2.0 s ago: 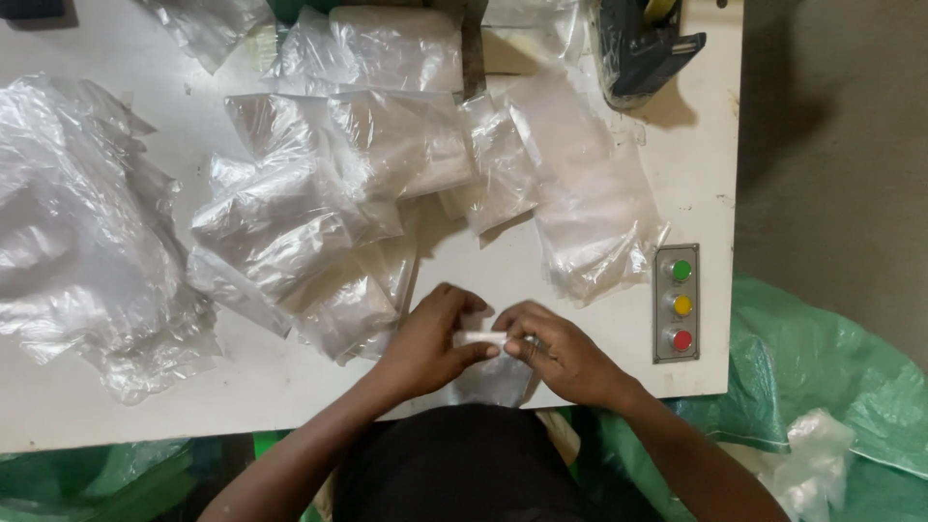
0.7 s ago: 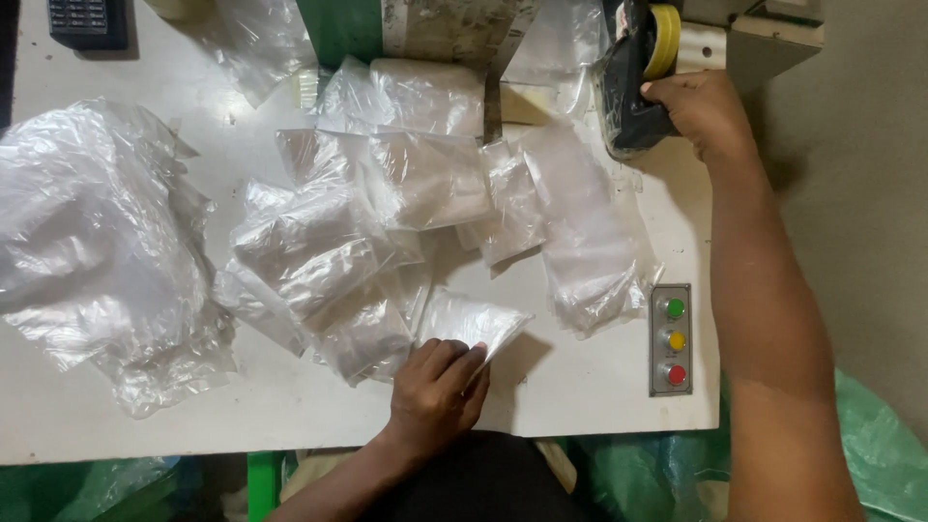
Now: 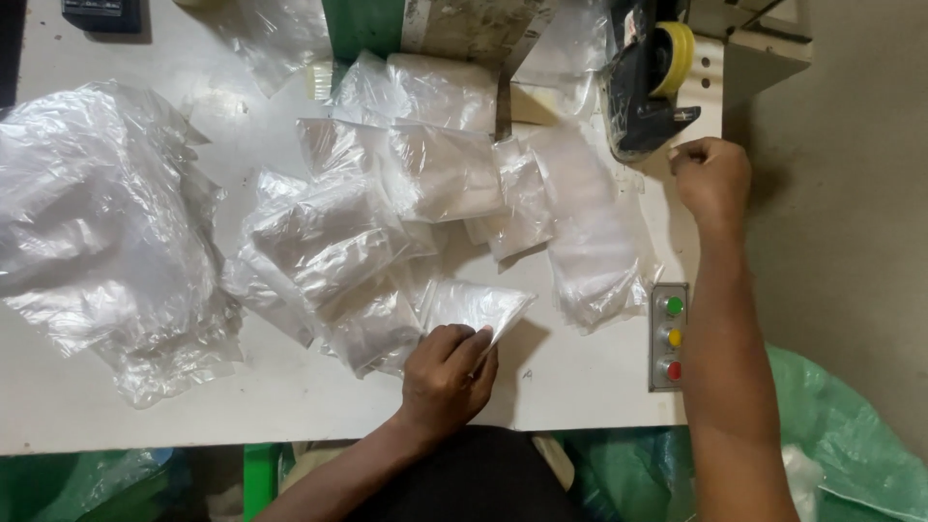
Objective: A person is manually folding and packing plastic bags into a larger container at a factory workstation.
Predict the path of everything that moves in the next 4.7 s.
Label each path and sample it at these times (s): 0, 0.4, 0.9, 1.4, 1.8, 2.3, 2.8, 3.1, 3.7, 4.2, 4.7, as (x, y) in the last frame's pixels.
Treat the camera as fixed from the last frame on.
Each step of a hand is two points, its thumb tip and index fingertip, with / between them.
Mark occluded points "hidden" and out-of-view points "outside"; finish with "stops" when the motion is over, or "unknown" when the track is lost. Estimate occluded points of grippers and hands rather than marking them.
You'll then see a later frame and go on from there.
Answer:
folded plastic bag packet: (473, 315) (478, 307) (502, 260) hidden hidden hidden hidden hidden hidden hidden hidden
stack of clear plastic bags: (587, 229) (587, 229) (587, 229) (587, 229) (588, 226) (596, 261) (641, 275) (556, 348) (562, 322) (557, 354) (546, 353)
left hand: (490, 339)/(487, 333) (503, 329)/(504, 327) (399, 335)/(406, 296) outside (534, 364)/(539, 335) (541, 330)/(493, 292) (600, 330)/(590, 298) (533, 363)/(529, 349) (576, 337)/(520, 302) (383, 324)/(365, 293) (145, 305)/(148, 306)
right hand: (681, 155)/(674, 155) (519, 305)/(526, 319) (506, 287)/(526, 261) (612, 218)/(611, 182) (595, 235)/(638, 205) (581, 287)/(595, 262) (604, 327)/(606, 309) (591, 360)/(563, 352) (560, 346)/(567, 323) (552, 357)/(571, 339) (548, 369)/(553, 331)

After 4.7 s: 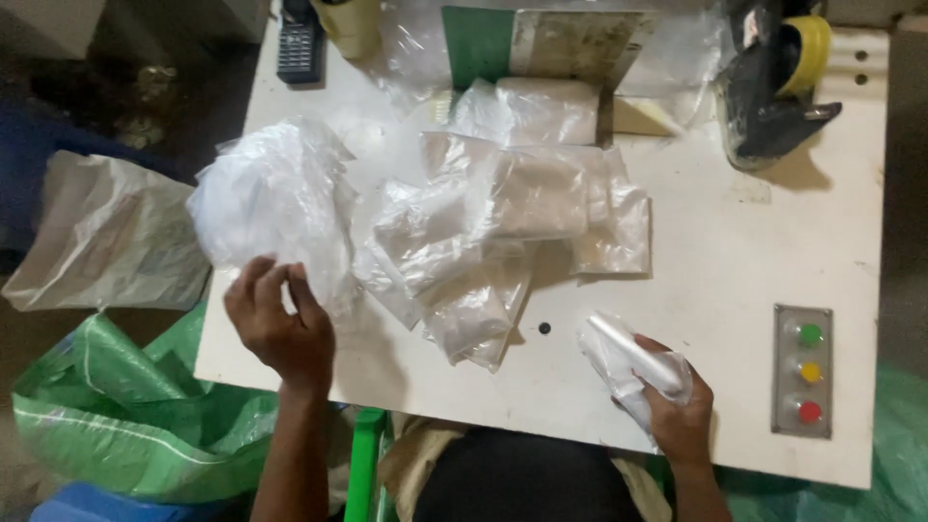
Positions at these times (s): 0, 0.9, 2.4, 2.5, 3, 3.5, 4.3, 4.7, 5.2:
stack of clear plastic bags: (635, 365) (680, 397) (680, 315) (641, 322) (656, 331) (713, 361) (600, 402) (620, 369) (623, 380)
single clear plastic bag: (268, 232) (626, 349) (663, 314) (626, 321) (646, 332) (708, 365) (602, 388) (615, 366) (636, 377)
left hand: (299, 268)/(301, 269) (612, 322)/(608, 328) (687, 419)/(708, 416) (688, 419)/(700, 411) (654, 369)/(670, 319) (687, 378)/(687, 375) (616, 377)/(611, 353) (637, 412)/(622, 327) (597, 370)/(611, 323)
right hand: (636, 382)/(645, 343) (687, 425)/(686, 374) (708, 356)/(664, 347) (680, 362)/(654, 365) (707, 315)/(731, 260) (776, 370)/(794, 313) (635, 385)/(633, 362) (658, 372)/(658, 354) (591, 439)/(601, 349)

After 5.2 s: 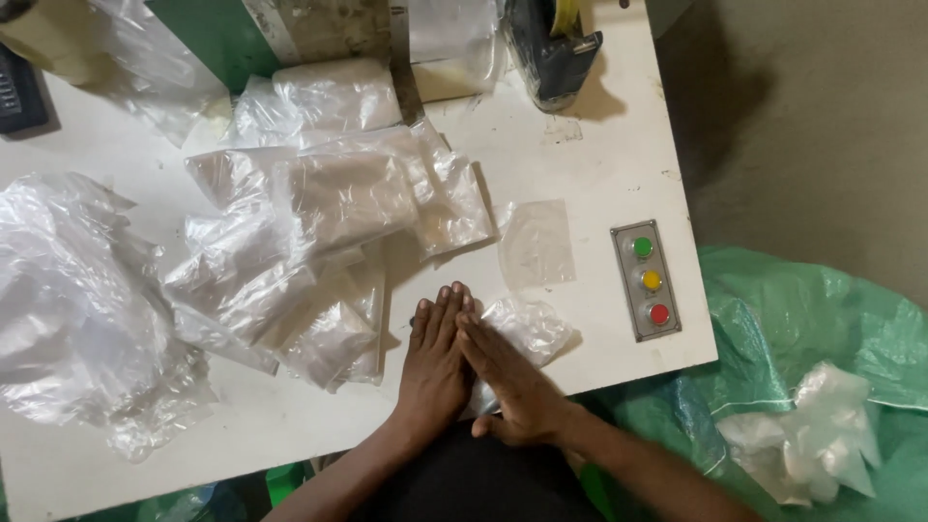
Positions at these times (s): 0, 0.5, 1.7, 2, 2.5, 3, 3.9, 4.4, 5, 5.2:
stack of clear plastic bags: (500, 348) (497, 362) (494, 376) (422, 318) (434, 308) stops
stack of clear plastic bags: hidden hidden (175, 21) (175, 21) (175, 21) outside (393, 327) (491, 436) (466, 469) (477, 468)
stack of clear plastic bags: hidden hidden outside outside outside outside (545, 212) stops
single clear plastic bag: (515, 338) (495, 333) (493, 367) (423, 317) (436, 309) stops
left hand: (475, 347)/(472, 298) (469, 357)/(479, 338) (478, 351)/(468, 356) (331, 245)/(295, 214) outside/(130, 73) outside/(206, 13) (374, 334)/(373, 279) (472, 452)/(470, 422) (425, 447)/(419, 402) (489, 466)/(508, 414)
right hand: (472, 425)/(459, 335) (514, 354)/(495, 337) (482, 363)/(487, 349) (457, 294)/(481, 208) outside/(485, 18) (419, 34)/(423, 18) (544, 336)/(477, 265) (516, 440)/(501, 415) (512, 507)/(444, 458) outside/(458, 475)

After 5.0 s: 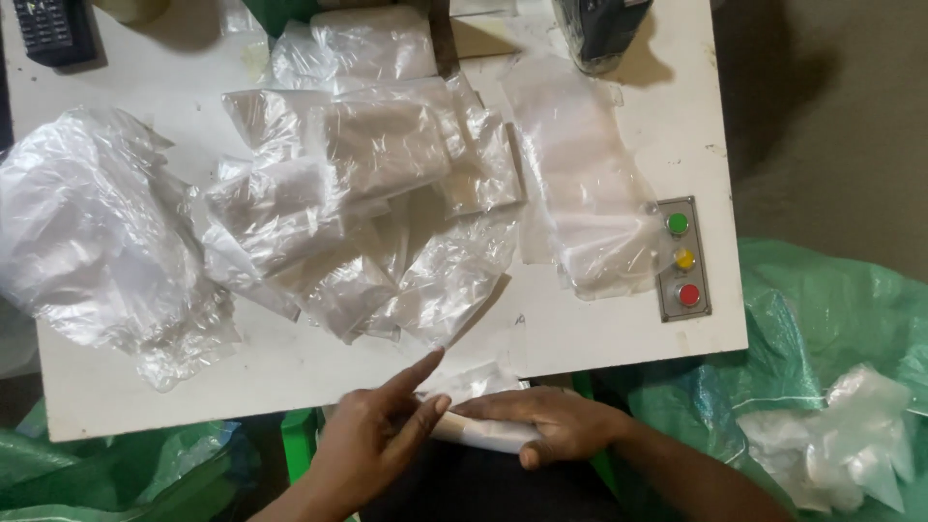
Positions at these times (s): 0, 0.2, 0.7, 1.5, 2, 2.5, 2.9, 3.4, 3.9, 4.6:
stack of clear plastic bags: (478, 421) (489, 421) (505, 335) (519, 312) (629, 272) (495, 323) (512, 322) (494, 366) (563, 310) (601, 300)
single clear plastic bag: hidden hidden hidden (35, 232) (315, 293) (418, 319) (425, 326) (436, 318) (510, 297) (449, 314)
left hand: (439, 393)/(437, 352) (503, 416)/(525, 371) (465, 329)/(478, 319) (94, 249)/(70, 262) (327, 300)/(350, 297) (414, 321)/(410, 292) (411, 336)/(408, 341) (439, 338)/(430, 326) (467, 296)/(463, 282) (443, 296)/(441, 291)
right hand: (523, 456)/(457, 409) (540, 474)/(470, 428) (544, 344)/(536, 325) (526, 320)/(525, 296) (631, 285)/(644, 261) (538, 358)/(490, 313) (538, 341)/(506, 300) (506, 413)/(506, 344) (605, 315)/(600, 294) (620, 285)/(596, 273)

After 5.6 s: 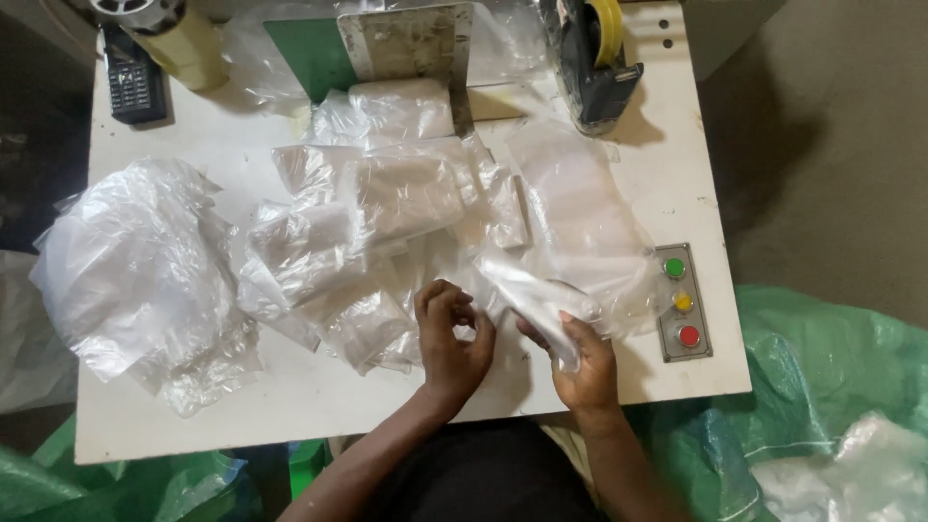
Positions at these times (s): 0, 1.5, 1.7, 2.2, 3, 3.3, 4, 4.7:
stack of clear plastic bags: (534, 302) (472, 309) (461, 308) stops
stack of clear plastic bags: (580, 225) (580, 225) (580, 234) (590, 300) (573, 330) (629, 218) (584, 276) (587, 288)
single clear plastic bag: (493, 297) (476, 309) (461, 308) stops
left hand: (476, 309)/(474, 300) (501, 327)/(492, 283) (538, 357)/(544, 332) (592, 253)/(538, 243) (569, 272)/(543, 278) (633, 244)/(628, 233) (557, 276)/(546, 262) (595, 279)/(580, 271)
right hand: (551, 311)/(549, 282) (629, 218)/(634, 198) (583, 230)/(631, 188) (598, 269)/(596, 256) (655, 287)/(595, 296) (638, 245)/(633, 227) (621, 323)/(649, 265) (586, 312)/(612, 273)

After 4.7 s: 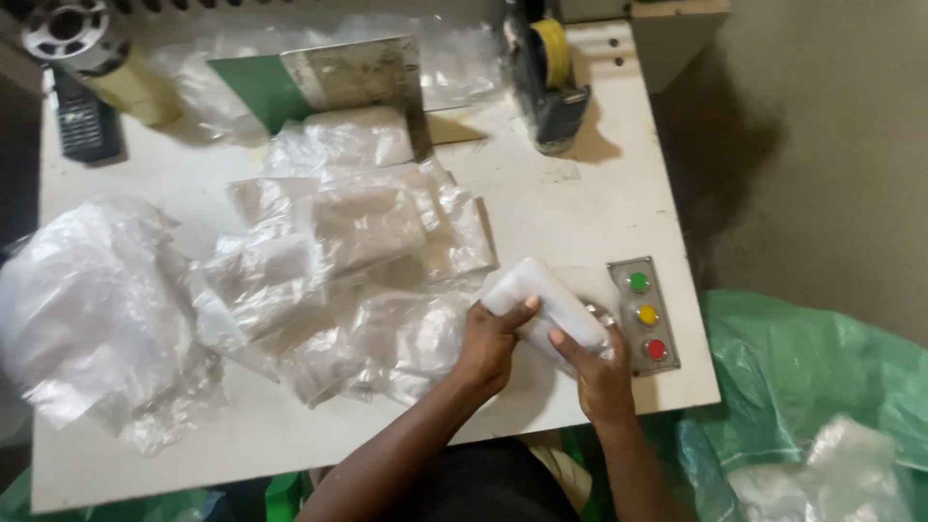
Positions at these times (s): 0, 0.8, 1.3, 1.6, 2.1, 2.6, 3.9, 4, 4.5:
stack of clear plastic bags: (544, 309) (566, 338) (659, 334) (627, 370) (590, 366) (615, 361) (560, 286) (550, 299) (532, 330)
single clear plastic bag: hidden (74, 333) (448, 332) (536, 351) (552, 317) (534, 320) (559, 278) (545, 293) (533, 331)
left hand: (549, 301)/(536, 291) (92, 352)/(79, 363) (434, 351)/(446, 353) (513, 315)/(533, 335) (513, 319)/(511, 328) (498, 320)/(481, 336) (578, 335)/(583, 330) (585, 357)/(588, 354) (560, 371)/(567, 322)
right hand: (542, 333)/(568, 292) (553, 341)/(560, 311) (649, 339)/(675, 338) (631, 384)/(639, 355) (596, 380)/(593, 343) (615, 367)/(601, 315) (571, 329)/(566, 336) (573, 321)/(570, 328) (577, 339)/(561, 337)

